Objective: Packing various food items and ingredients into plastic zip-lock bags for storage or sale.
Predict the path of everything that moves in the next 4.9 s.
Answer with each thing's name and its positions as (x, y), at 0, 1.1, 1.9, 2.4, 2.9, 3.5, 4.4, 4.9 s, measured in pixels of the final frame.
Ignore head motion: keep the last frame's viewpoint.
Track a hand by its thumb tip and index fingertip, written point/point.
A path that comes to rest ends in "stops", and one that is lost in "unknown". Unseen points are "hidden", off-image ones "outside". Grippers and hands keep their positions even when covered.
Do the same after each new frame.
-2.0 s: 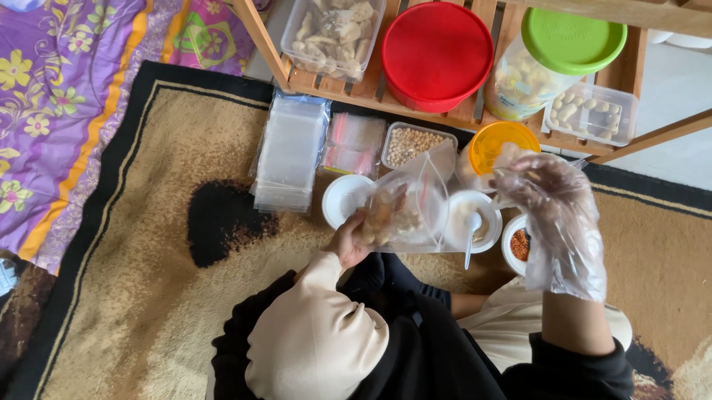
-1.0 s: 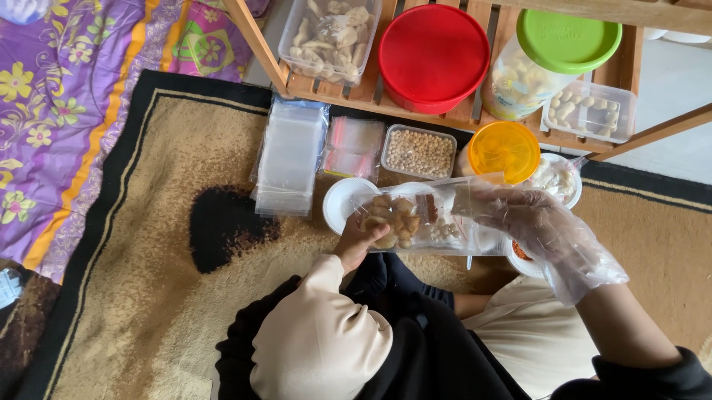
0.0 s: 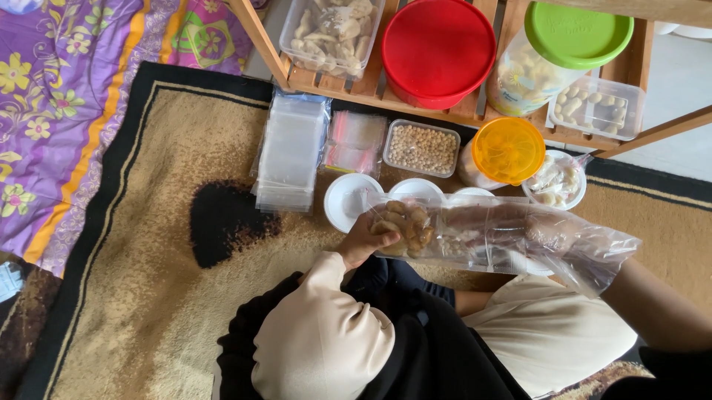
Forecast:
large clear zip bag of crackers: (436, 229) (435, 226) (434, 222) (445, 226) (441, 219) (457, 181) (474, 199) (472, 211)
small zip sachet of pale seasoning powder: (456, 217) (448, 212) (442, 208) (452, 212) (453, 196) (454, 169) hidden hidden
left hand: (402, 235)/(401, 206) (398, 234)/(405, 210) (391, 226)/(403, 221) (410, 235)/(407, 206) (478, 195)/(478, 177) (480, 123)/(475, 123) (482, 184)/(491, 179) (480, 192)/(490, 185)
right hand: (487, 179)/(493, 177) (506, 209)/(460, 203) (521, 168)/(522, 149) (479, 206)/(483, 195) (485, 194)/(477, 186) (521, 189)/(527, 179) (509, 199)/(525, 187) (509, 200)/(526, 191)

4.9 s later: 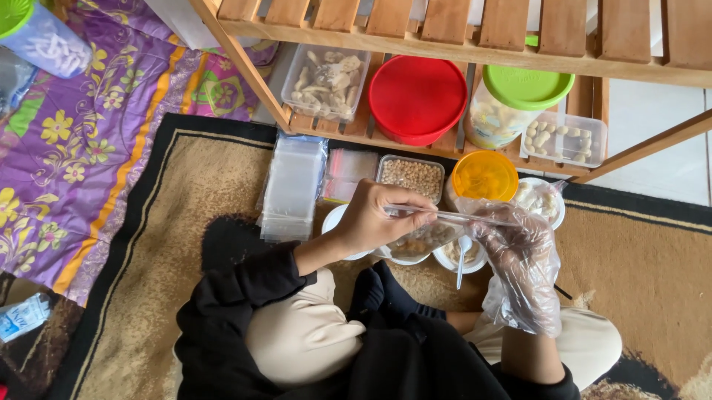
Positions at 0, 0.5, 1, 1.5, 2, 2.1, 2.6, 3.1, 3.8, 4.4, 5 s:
large clear zip bag of crackers: (432, 231) (439, 244) (443, 251) (445, 250) (448, 254) (450, 252) (449, 228) (451, 228) (456, 227) (449, 230) (448, 234)
left hand: (432, 214)/(439, 209) (446, 226)/(452, 219) (453, 232)/(458, 226) (455, 238)/(463, 226) (459, 241)/(468, 227) (459, 236)/(467, 222) (450, 222)/(454, 211) (448, 216)/(454, 210) (444, 213)/(454, 208) (449, 219)/(458, 213) (445, 219)/(454, 215)
right hand: (465, 222)/(480, 213) (468, 228)/(483, 220) (462, 233)/(478, 225) (462, 231)/(478, 224) (469, 238)/(485, 231) (472, 239)/(488, 232) (477, 218)/(481, 211) (468, 198)/(478, 199) (487, 199)/(484, 210) (473, 208)/(468, 219) (457, 214)/(452, 220)

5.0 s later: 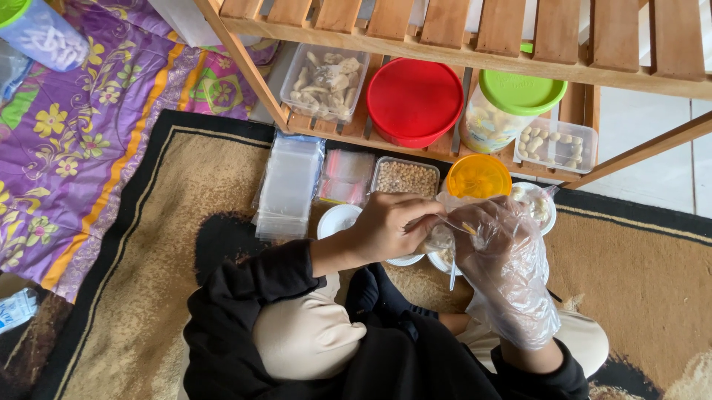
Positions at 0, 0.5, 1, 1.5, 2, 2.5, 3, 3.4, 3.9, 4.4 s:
large clear zip bag of crackers: (442, 232) (435, 233) (425, 224) (474, 146) (443, 103) (437, 102) outside outside outside outside
small zip sachet of pale seasoning powder: hidden hidden hidden (451, 146) (411, 104) (410, 114) outside outside outside outside
left hand: (439, 217)/(448, 214) (434, 210)/(442, 215) (411, 189)/(418, 194) (448, 219)/(420, 134) (427, 191)/(413, 155) (407, 170)/(398, 142) (327, 147)/(321, 123) (313, 156)/(306, 133) (321, 162)/(315, 138) (321, 164)/(316, 142)
right hand: (451, 213)/(446, 218) (448, 216)/(447, 227) (484, 231)/(482, 239) (537, 144)/(550, 121) (426, 184)/(436, 144) (399, 185)/(413, 141) outside outside outside outside

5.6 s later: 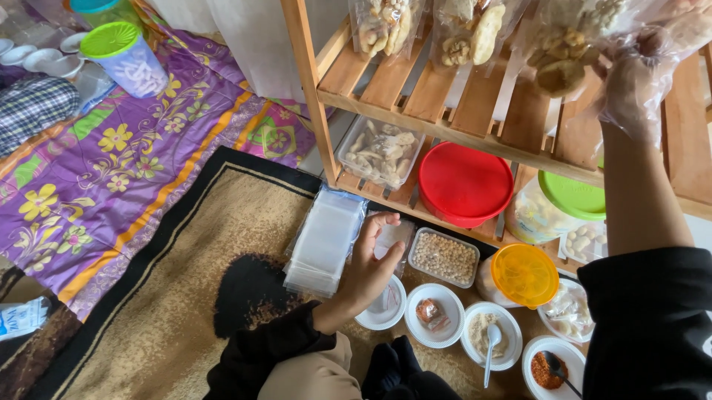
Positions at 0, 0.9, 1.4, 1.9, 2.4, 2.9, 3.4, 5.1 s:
large clear zip bag of crackers: (584, 37) (628, 197) (648, 222) (664, 232) (641, 206) (623, 194) (610, 18) hidden
small zip sachet of pale seasoning powder: (570, 13) (613, 169) (626, 195) (623, 217) (579, 195) (593, 176) (598, 5) hidden
left hand: (399, 243)/(399, 222) (483, 239)/(521, 232) (486, 272)/(524, 275) (477, 302)/(513, 310) (505, 303)/(546, 321) (492, 260)/(527, 265) (444, 236)/(457, 204) (373, 236)/(386, 214)
right hand: (616, 44)/(626, 34) (532, 316)/(663, 264) (481, 304)/(522, 243) (533, 317)/(519, 236) (694, 351)/(595, 262) (576, 282)/(691, 211) (572, 77)/(611, 31) unknown

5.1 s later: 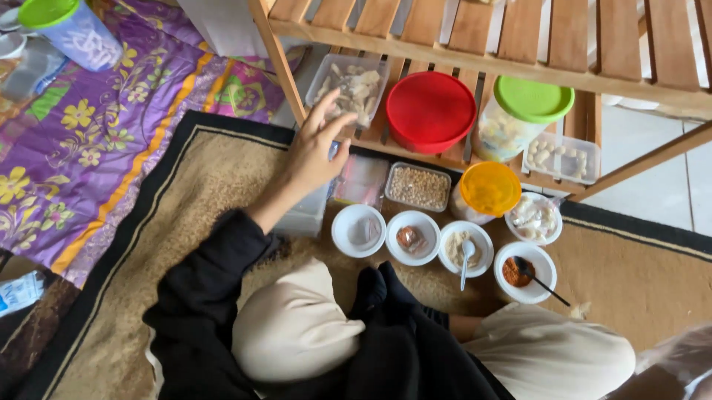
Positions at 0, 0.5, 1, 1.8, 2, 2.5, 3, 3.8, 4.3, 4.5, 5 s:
small empty clear zip sachet: (363, 231) (363, 231) (363, 231) (363, 231) (363, 231) (363, 231) (363, 231) (384, 227) stops
left hand: (347, 141)/(356, 116) (314, 153)/(335, 138) (354, 226)/(367, 211) (385, 236)/(386, 220) (388, 238)/(389, 217) (385, 235)/(393, 222) (378, 244)/(386, 228) (384, 242)/(391, 233) (390, 240)/(390, 234) (390, 243)/(391, 233) (383, 237)/(385, 233)

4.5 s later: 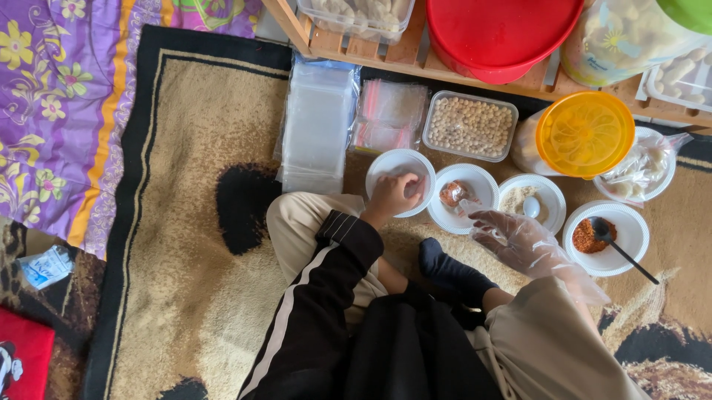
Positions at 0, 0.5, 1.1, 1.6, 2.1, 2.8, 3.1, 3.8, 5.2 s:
small empty clear zip sachet: (409, 182) (412, 181) (407, 183) (406, 182) (421, 190) (422, 192) (424, 197) (456, 187) (445, 198)
left hand: (417, 195)/(417, 181) (407, 185)/(410, 180) (398, 182)/(394, 179) (379, 180)/(377, 175) (416, 200)/(413, 192) (417, 194)/(413, 191) (417, 201)/(416, 194) (434, 212)/(421, 175) (445, 218)/(428, 177)
right hand: (474, 241)/(473, 222) (475, 237)/(470, 218) (407, 203)/(408, 187) (410, 201)/(414, 188) (412, 216)/(415, 175) (419, 227)/(424, 185) (418, 226)/(421, 189) (456, 187)/(457, 175) (442, 206)/(443, 200)

